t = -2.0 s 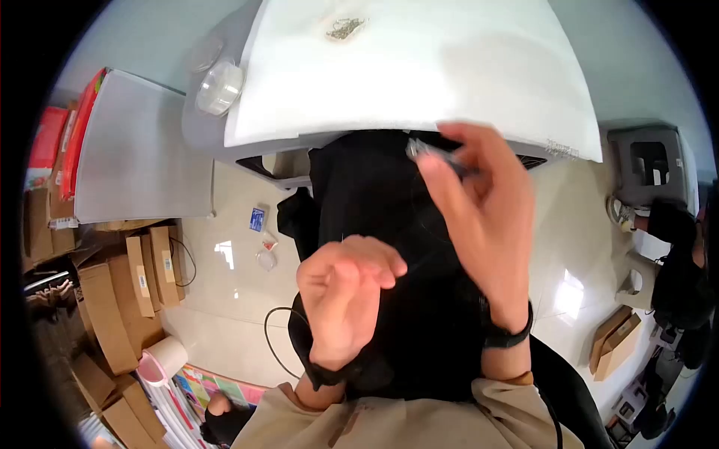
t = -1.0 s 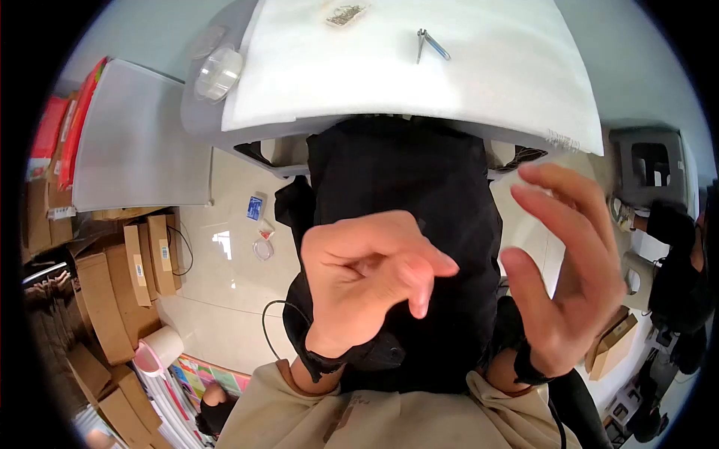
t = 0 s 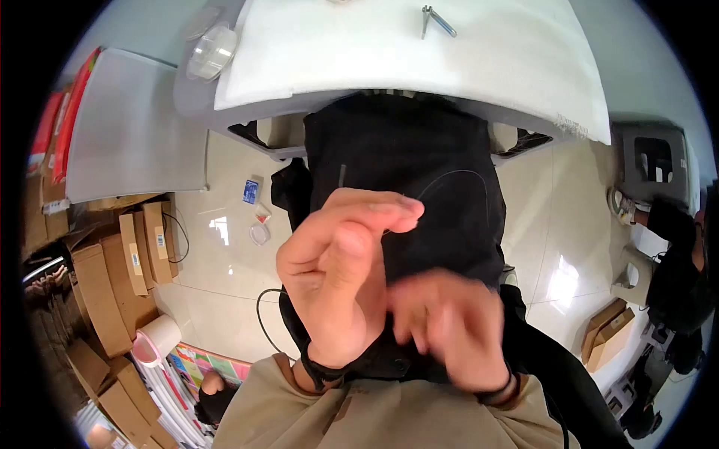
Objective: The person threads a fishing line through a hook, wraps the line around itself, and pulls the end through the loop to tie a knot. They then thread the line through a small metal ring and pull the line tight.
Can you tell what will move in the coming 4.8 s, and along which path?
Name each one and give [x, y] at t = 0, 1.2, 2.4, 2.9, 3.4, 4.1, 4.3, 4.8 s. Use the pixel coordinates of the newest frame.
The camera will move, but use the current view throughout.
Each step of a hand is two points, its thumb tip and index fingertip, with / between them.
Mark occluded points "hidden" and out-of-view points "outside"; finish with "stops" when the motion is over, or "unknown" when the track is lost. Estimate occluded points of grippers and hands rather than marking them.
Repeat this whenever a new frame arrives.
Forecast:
clear fishing line: [455, 172] [419, 269] [424, 247] [471, 248] [495, 254] [484, 221] [506, 286] [464, 345]
left hand: [347, 235]/[391, 217] [405, 268]/[416, 264] [369, 233]/[381, 216] [438, 253]/[447, 243] [446, 273]/[455, 255] [453, 248]/[467, 237] [461, 266]/[469, 251] [464, 264]/[474, 251]
right hand: [414, 332]/[399, 315] [418, 280]/[413, 238] [457, 242]/[464, 222] [493, 264]/[504, 246] [486, 293]/[494, 224] [466, 277]/[492, 270] [490, 311]/[515, 287] [483, 264]/[490, 261]

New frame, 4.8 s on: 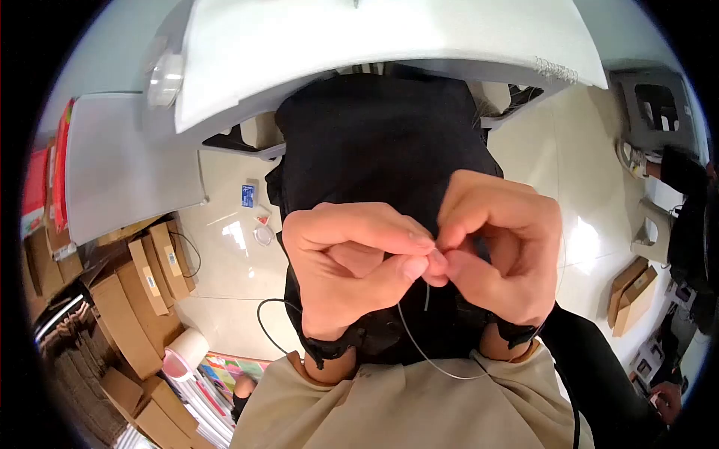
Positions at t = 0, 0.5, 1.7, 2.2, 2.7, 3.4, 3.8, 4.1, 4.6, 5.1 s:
clear fishing line: [425, 357] [436, 339] [421, 357] [409, 350] [414, 329] [396, 368] [386, 376] [394, 359] [373, 353] [369, 328]
left hand: [419, 260]/[423, 244] [402, 258]/[405, 247] [408, 251]/[399, 238] [404, 235]/[393, 213] [402, 213]/[399, 184] [385, 249]/[382, 212] [389, 261]/[384, 227] [404, 256]/[393, 233] [373, 236]/[373, 216] [361, 213]/[369, 196]
right hand: [451, 254]/[457, 251] [436, 256]/[443, 259] [422, 291]/[418, 280] [436, 237]/[452, 230] [424, 216]/[444, 204] [430, 293]/[437, 280] [444, 312]/[432, 268] [428, 293]/[423, 266] [393, 277]/[405, 274] [403, 270]/[412, 269]

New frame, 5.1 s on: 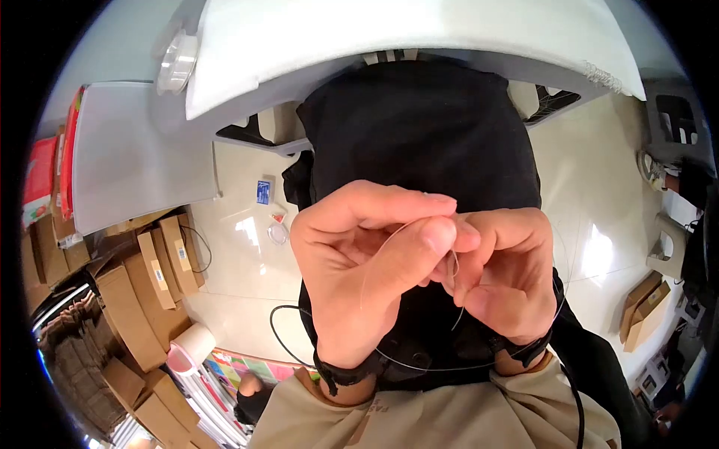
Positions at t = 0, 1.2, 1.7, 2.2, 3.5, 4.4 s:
clear fishing line: [425, 369] [512, 331] [571, 329] [625, 321] [466, 389] [493, 417]
left hand: [431, 228]/[438, 204] [461, 294]/[466, 263] outside/[446, 442] outside [466, 339]/[463, 314] [467, 341]/[480, 347]
right hand: [459, 295]/[472, 294] [533, 427]/[540, 414] outside outside [470, 370]/[477, 365] [500, 378]/[508, 382]

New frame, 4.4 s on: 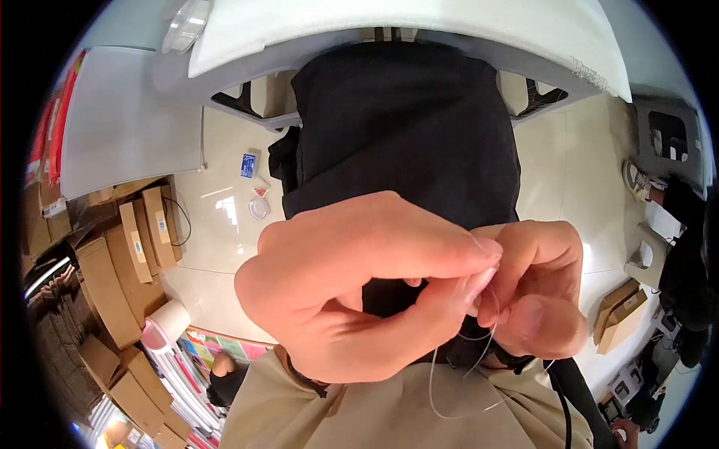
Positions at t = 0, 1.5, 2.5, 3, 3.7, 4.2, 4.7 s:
clear fishing line: [483, 350] hidden [489, 414] [535, 439] [516, 446] [520, 433] [571, 438]
right hand: [486, 315]/[494, 318] outside/[518, 448] outside unknown

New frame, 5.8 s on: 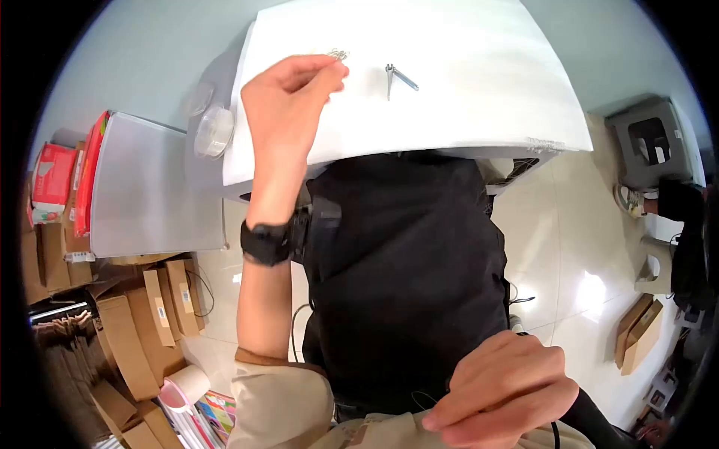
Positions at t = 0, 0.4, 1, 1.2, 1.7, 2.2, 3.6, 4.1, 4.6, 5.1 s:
clear fishing line: [422, 394] [438, 407] [429, 369] [427, 357] [484, 422] [488, 401] [489, 426] [481, 426] [491, 435] [499, 397]
small metal fishing hook: hidden hidden hidden [369, 391] [466, 432] [481, 398] [480, 427] [471, 437] [486, 447] [498, 420]
left hand: [336, 68]/[337, 62] [339, 59]/[338, 58] [338, 189]/[334, 170] [377, 380]/[346, 364] [468, 426]/[450, 410] [468, 408]/[465, 383] [464, 430]/[453, 411] [461, 436]/[448, 423] [488, 437]/[468, 431] [471, 408]/[458, 413]
right hand: [449, 433]/[446, 428] outside [455, 418]/[456, 413] [438, 397]/[449, 394] [466, 418]/[478, 399] [467, 397]/[476, 382] [466, 419]/[483, 398] [454, 410]/[477, 394] [466, 417]/[486, 399] [487, 371]/[492, 359]

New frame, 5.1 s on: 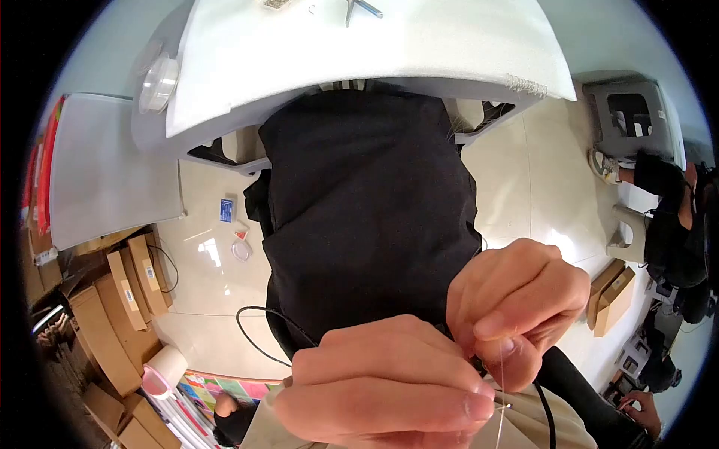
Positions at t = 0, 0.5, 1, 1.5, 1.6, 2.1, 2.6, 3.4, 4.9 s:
clear fishing line: [502, 376] [491, 383] [438, 350] [440, 352] [441, 352] [444, 354] [427, 348] [371, 261] [374, 299]
small metal fishing hook: [502, 406] [497, 426] [449, 411] [459, 416] [457, 416] [472, 395] [465, 404] [462, 383] [468, 420]
left hand: [463, 390]/[450, 402] [475, 418]/[473, 422] [445, 385]/[447, 388] [456, 419]/[452, 382] [450, 417]/[449, 381] [425, 367]/[420, 363] [415, 437]/[379, 412] outside [458, 416]/[474, 398]
right hand: [482, 340]/[490, 324] [478, 337]/[483, 325] [424, 310]/[432, 314] [522, 430]/[500, 428] [486, 419]/[475, 397] [486, 329]/[477, 308] [459, 308]/[453, 292] [479, 257]/[458, 244] [457, 275]/[456, 265]

